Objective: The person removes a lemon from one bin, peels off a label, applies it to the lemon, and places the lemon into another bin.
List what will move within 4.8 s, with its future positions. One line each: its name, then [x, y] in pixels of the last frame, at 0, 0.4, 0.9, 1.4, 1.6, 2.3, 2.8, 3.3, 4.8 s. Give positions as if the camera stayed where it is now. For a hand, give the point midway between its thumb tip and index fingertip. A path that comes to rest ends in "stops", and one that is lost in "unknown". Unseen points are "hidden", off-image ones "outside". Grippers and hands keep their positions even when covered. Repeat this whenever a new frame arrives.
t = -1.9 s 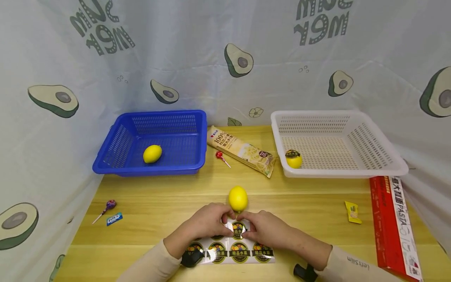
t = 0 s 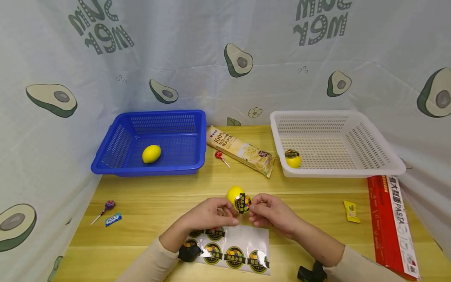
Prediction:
yellow lemon: [236, 197] [236, 197] [236, 197] [236, 197] [236, 197] [237, 199] [236, 189] [236, 175] [235, 174]
round black fruit label: [242, 204] [237, 197] [235, 197] [239, 192] [238, 193] [237, 194] [237, 187] [237, 175] [235, 176]
left hand: [244, 223] [241, 208] [237, 199] [239, 194] [239, 194] [239, 196] [237, 188] [236, 177] [236, 178]
right hand: [259, 210] [250, 201] [249, 194] [254, 192] [254, 194] [252, 196] [253, 188] [253, 174] [250, 176]

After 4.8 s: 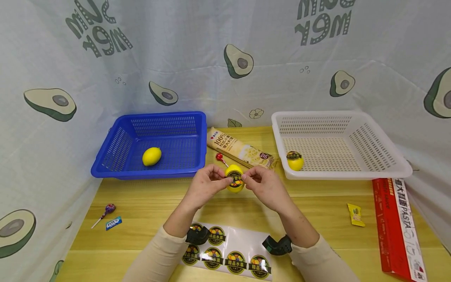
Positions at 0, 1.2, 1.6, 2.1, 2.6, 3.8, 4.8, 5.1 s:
yellow lemon: [235, 178] [234, 178] [233, 178] [239, 180] [237, 180] [222, 180] [225, 179] [230, 181]
round black fruit label: [235, 179] [235, 180] [235, 180] [244, 180] [239, 181] hidden [222, 181] [229, 186]
left hand: [236, 181] [238, 176] [241, 174] [245, 177] [245, 176] [239, 175] [230, 167] [240, 173]
right hand: [251, 179] [251, 179] [249, 172] [242, 173] [246, 173] [230, 184] [234, 178] [239, 174]

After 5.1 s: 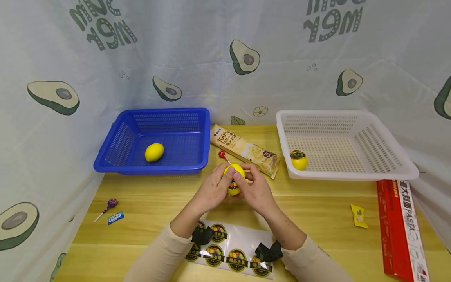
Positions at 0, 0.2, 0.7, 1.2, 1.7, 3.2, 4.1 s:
yellow lemon: [234, 179] [233, 179] [232, 180] [237, 181] [237, 183] [242, 174] [244, 177]
round black fruit label: [232, 184] [233, 183] [234, 183] [236, 186] [237, 184] [247, 175] [247, 178]
left hand: [244, 172] [244, 171] [242, 173] [245, 172] [244, 174] [250, 175] [255, 179]
right hand: [242, 173] [243, 171] [245, 169] [245, 173] [251, 171] [255, 165] [258, 167]

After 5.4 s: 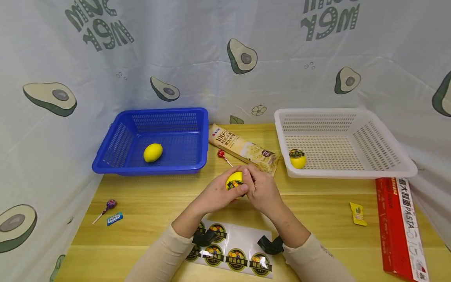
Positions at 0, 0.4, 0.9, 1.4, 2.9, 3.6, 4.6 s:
round black fruit label: [237, 187] [237, 192] [236, 194] [232, 189] [240, 187] [236, 182] [238, 175]
left hand: [255, 175] [254, 177] [246, 180] [242, 171] [254, 183] [247, 173] [244, 165]
right hand: [250, 173] [251, 173] [248, 174] [239, 176] [247, 172] [241, 173] [243, 170]

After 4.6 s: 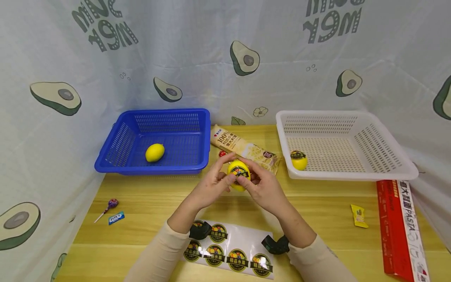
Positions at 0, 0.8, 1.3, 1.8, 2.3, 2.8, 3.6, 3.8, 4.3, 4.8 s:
yellow lemon: [239, 175] [242, 184] [264, 174] [300, 139] [296, 143] [342, 138] stops
yellow lemon: [155, 153] [155, 153] [155, 153] [155, 153] [155, 153] [155, 153] [155, 153] [154, 153] [160, 139] [216, 192]
round black fruit label: [240, 175] [243, 189] [271, 182] [304, 138] [299, 138] [348, 137] stops
left hand: [246, 165] [253, 183] [273, 171] [310, 138] [306, 136] [262, 150] [164, 152] [164, 153] [173, 142] [228, 193]
right hand: [245, 170] [339, 171] [351, 171] [350, 173] [349, 172] [287, 169] [211, 155] [210, 156] [213, 156] [236, 240]

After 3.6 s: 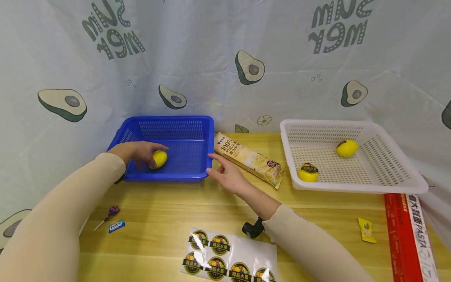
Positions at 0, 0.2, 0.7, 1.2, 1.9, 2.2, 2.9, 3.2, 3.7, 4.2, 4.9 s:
yellow lemon: [159, 159] [158, 159] [165, 146] [220, 202] [252, 205] [256, 205] stops
round black fruit label: [220, 244] [220, 244] [220, 244] [220, 244] [220, 244] [220, 244] [241, 250] [241, 251] [240, 253] [251, 258] [261, 234]
white sheet of labels: [230, 259] [230, 259] [230, 259] [230, 259] [249, 252] stops
left hand: [168, 158] [168, 160] [177, 148] [232, 202] [252, 206] [239, 239] [241, 243] [241, 241] [241, 243] [240, 245] [252, 222]
right hand: [215, 162] [214, 163] [217, 164] [240, 251] [258, 249] [247, 238] [247, 242] [246, 240] [246, 238] [257, 239] [271, 199]

